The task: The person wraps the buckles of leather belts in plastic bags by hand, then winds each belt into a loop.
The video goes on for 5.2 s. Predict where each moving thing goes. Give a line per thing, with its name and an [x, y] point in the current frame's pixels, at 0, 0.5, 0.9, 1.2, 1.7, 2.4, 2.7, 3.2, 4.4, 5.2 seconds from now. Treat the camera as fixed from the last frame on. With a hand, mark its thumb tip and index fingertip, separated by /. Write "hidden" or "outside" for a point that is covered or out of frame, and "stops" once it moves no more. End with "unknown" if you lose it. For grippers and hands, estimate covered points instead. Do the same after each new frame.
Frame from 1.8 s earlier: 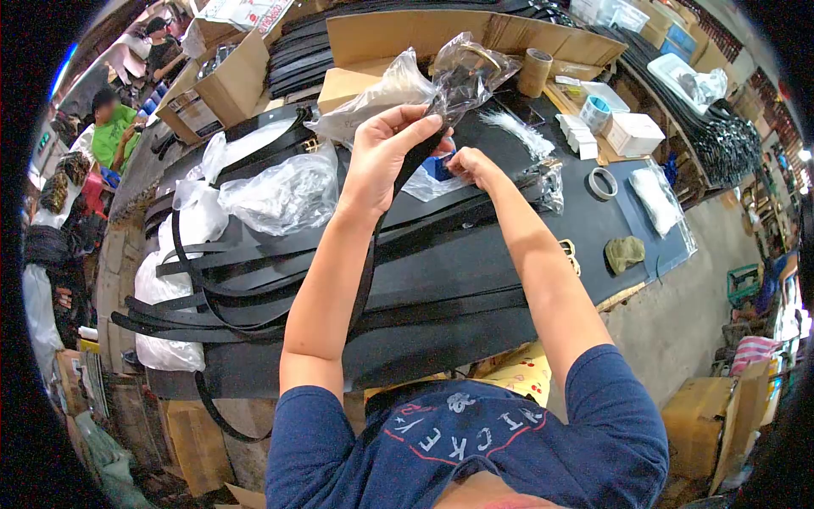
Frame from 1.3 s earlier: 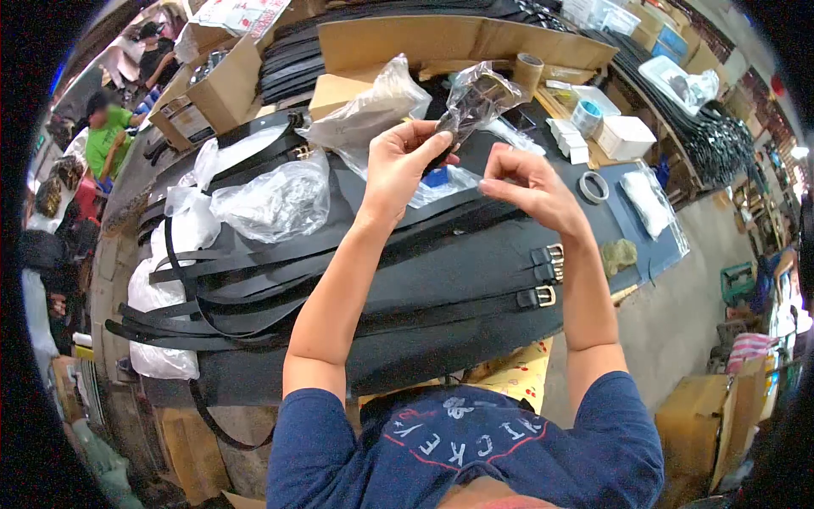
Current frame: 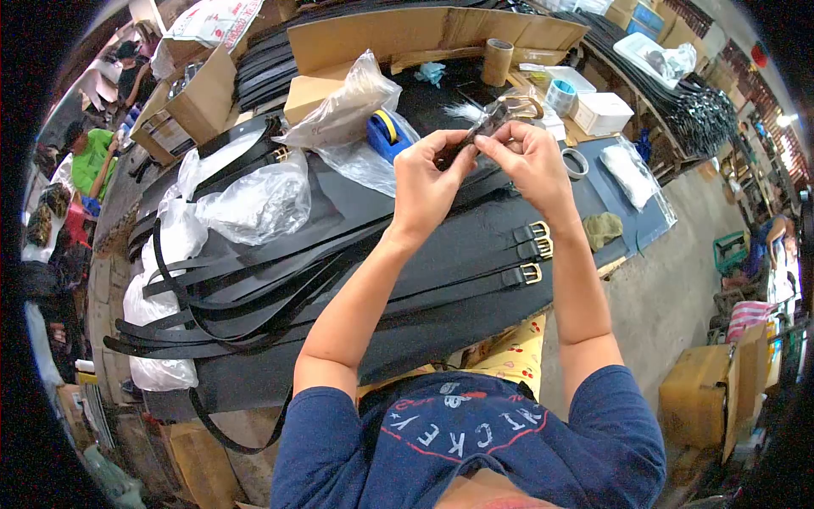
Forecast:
black leather belt with gold buckle: [458, 149] [471, 153] [463, 147] [433, 154] [468, 138] [477, 168] [495, 180] [504, 173] [395, 255] [314, 206]
small clear plastic bag: [506, 115] [515, 125] [505, 115] [480, 85] [511, 102] [529, 118] [556, 150] [553, 163] [554, 144] [526, 118]
left hand: [472, 146]/[469, 137] [479, 158]/[482, 144] [475, 146]/[476, 136] [454, 128]/[459, 120] [481, 138]/[479, 125] [501, 158]/[504, 140] [520, 182]/[513, 139] [521, 185]/[521, 163] [287, 339]/[284, 295] [134, 302]/[136, 282]
right hand: [482, 141]/[490, 151] [495, 150]/[499, 160] [505, 163]/[504, 166] [522, 167]/[518, 170] [501, 155]/[502, 157] [517, 159]/[511, 154] [522, 172]/[514, 162] [546, 191]/[537, 179] [560, 131]/[542, 126] [526, 108]/[505, 114]

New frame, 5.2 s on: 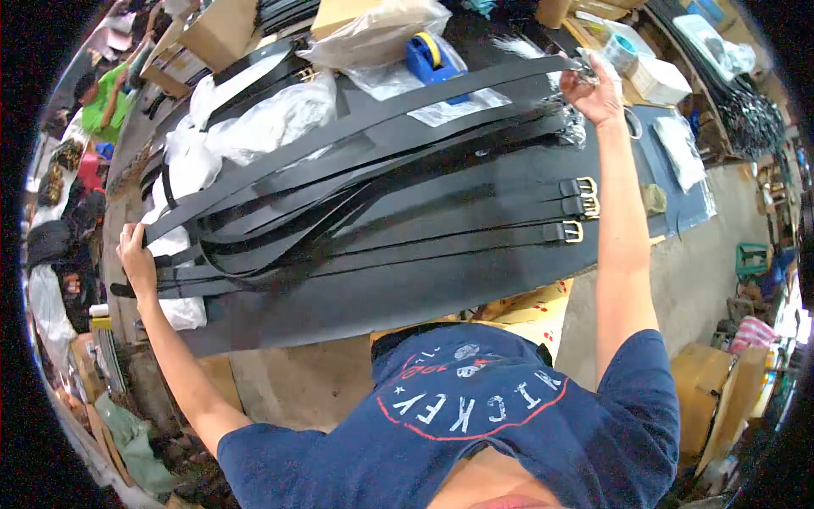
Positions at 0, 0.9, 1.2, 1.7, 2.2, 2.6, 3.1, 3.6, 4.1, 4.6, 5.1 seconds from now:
black leather belt with gold buckle: [341, 131] [374, 168] [356, 162] stops
black leather belt with gold buckle: [407, 233] [407, 233] [407, 233] [407, 233] [407, 233] [407, 233] [407, 233] [407, 233] [407, 233] [407, 233] [487, 226]
small clear plastic bag: [585, 66] [566, 100] [570, 110] stops
small clear plastic bag: hidden hidden hidden hidden [392, 162] [454, 214] [501, 195] [504, 200] [483, 184] [484, 198] [471, 204]
left hand: [138, 245]/[140, 224] [273, 200]/[279, 184] [318, 160]/[321, 150] [295, 132]/[284, 140] [386, 194]/[386, 200] [457, 232]/[446, 229] [494, 197]/[487, 200] [490, 196]/[485, 194] [487, 213]/[489, 214] [490, 224]/[494, 224] [474, 230]/[474, 225]
right hand: [592, 55]/[568, 56] [559, 89]/[566, 77] [480, 177]/[477, 166] [502, 234]/[501, 225] [481, 212]/[478, 177] [495, 217]/[492, 205] [529, 217]/[533, 201] [531, 222]/[529, 206] [531, 229]/[535, 222] [575, 233]/[587, 238] [596, 215]/[589, 190]

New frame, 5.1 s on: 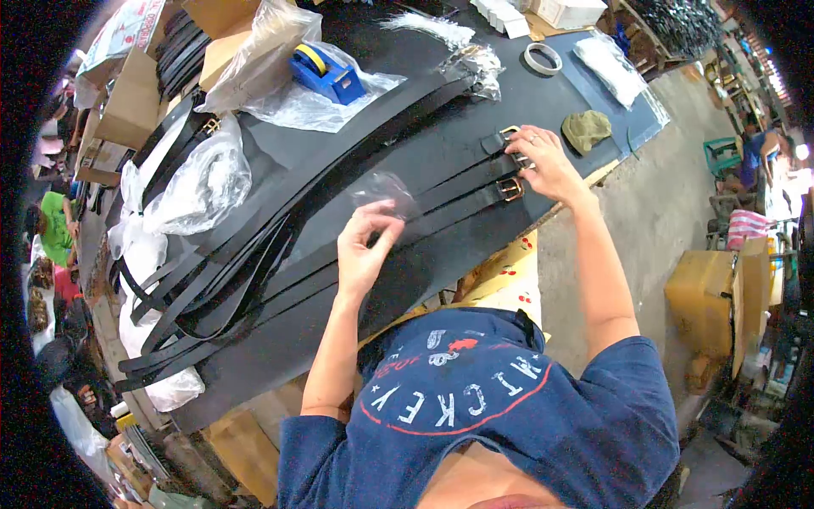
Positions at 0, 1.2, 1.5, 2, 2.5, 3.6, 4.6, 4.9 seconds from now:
black leather belt with gold buckle: [413, 214] [442, 256] [433, 259] [431, 257] [438, 254] [428, 239] stops
small clear plastic bag: [384, 200] [331, 101] [314, 107] [310, 103] [363, 101] [373, 107] [392, 111] [418, 102]
left hand: [395, 225]/[395, 220] [340, 110]/[349, 113] [325, 112]/[340, 116] [322, 112]/[339, 116] [377, 130]/[383, 136] [401, 163]/[400, 108] [424, 174]/[420, 116] [450, 147]/[446, 113]
right hand: [530, 164]/[512, 140] [426, 148]/[431, 131] [396, 150]/[401, 140] [392, 154]/[395, 145] [390, 140]/[417, 78] [422, 172]/[434, 141] [434, 174]/[431, 138] [453, 169]/[453, 141]

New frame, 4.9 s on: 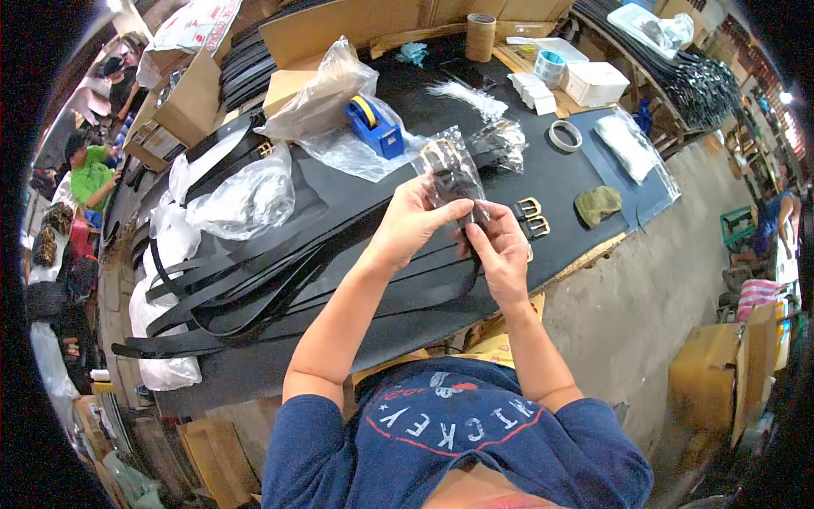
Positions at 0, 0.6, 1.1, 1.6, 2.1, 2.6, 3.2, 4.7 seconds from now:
black leather belt with gold buckle: [445, 293] [494, 250] [510, 260] [504, 253] [511, 257] [435, 258] [327, 279] [324, 290]
small clear plastic bag: [449, 168] [600, 166] [615, 182] [608, 178] [635, 223] [613, 175] [551, 142] [552, 160]
left hand: [469, 207]/[470, 180] [565, 196]/[563, 168] [577, 199]/[579, 191] [576, 196]/[576, 185] [588, 216]/[594, 213] [562, 177]/[563, 168] [492, 155]/[494, 136] [493, 171]/[493, 152]
right hand: [470, 226]/[473, 204] [587, 190]/[585, 190] [604, 204]/[602, 210] [592, 209]/[595, 200] [596, 229]/[601, 215] [569, 180]/[575, 171] [382, 123]/[391, 128] [400, 129]/[399, 132]

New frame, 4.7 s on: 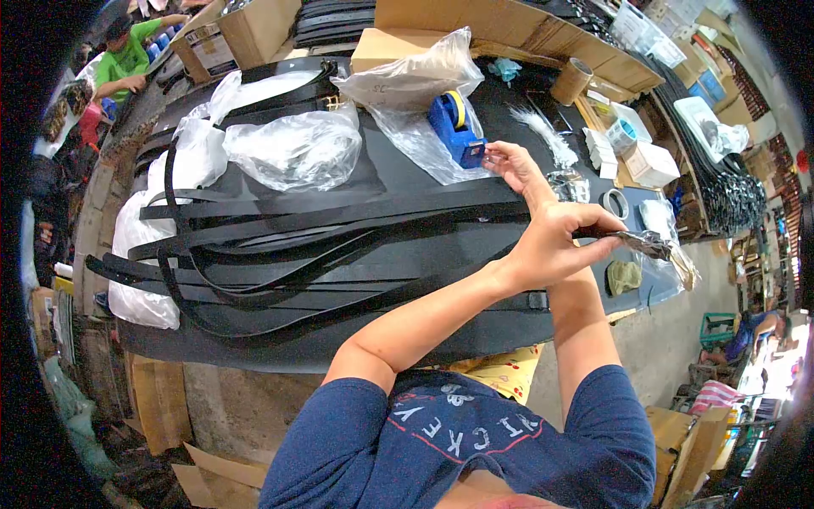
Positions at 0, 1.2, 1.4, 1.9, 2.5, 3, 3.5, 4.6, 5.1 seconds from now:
black leather belt with gold buckle: [401, 293] [413, 297] [415, 297] [503, 275] [631, 227] [630, 237] [631, 238] [631, 241] [639, 234]
small clear plastic bag: [664, 258] [667, 260] [667, 260] [621, 112] [675, 219] [679, 231] [678, 230] [675, 242] [676, 232]
right hand: [490, 144]/[486, 146] [471, 151]/[475, 156] [468, 161]/[472, 167] [600, 191]/[590, 187] [653, 257]/[655, 258] [649, 250]/[649, 258] [653, 241]/[648, 254] [650, 258]/[639, 252] [651, 261]/[644, 260]

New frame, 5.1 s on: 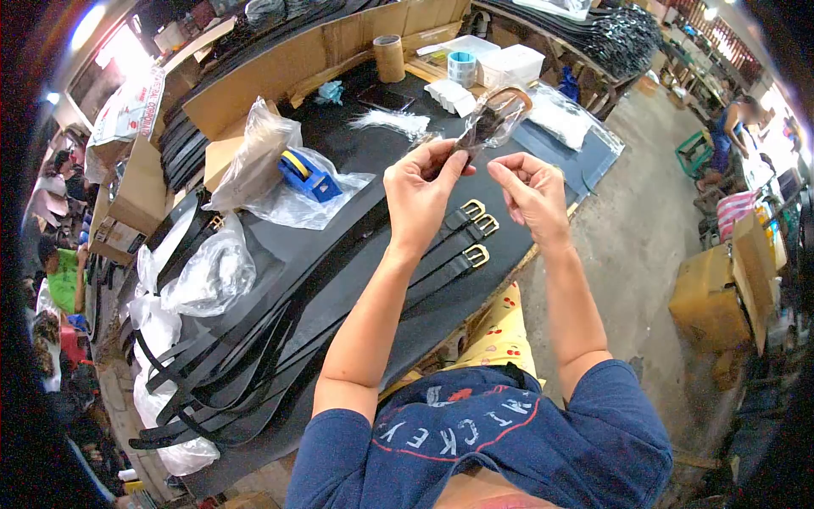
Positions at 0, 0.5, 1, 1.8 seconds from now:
black leather belt with gold buckle: [455, 155] [446, 213] [502, 203] [494, 196]
small clear plastic bag: [496, 118] [517, 131] [561, 172] [542, 155]
left hand: [462, 155]/[464, 145] [481, 173]/[482, 159] [509, 199]/[491, 174] [508, 194]/[507, 185]
right hand: [492, 166]/[493, 169] [497, 169]/[492, 160] [503, 170]/[488, 156] [515, 187]/[513, 176]

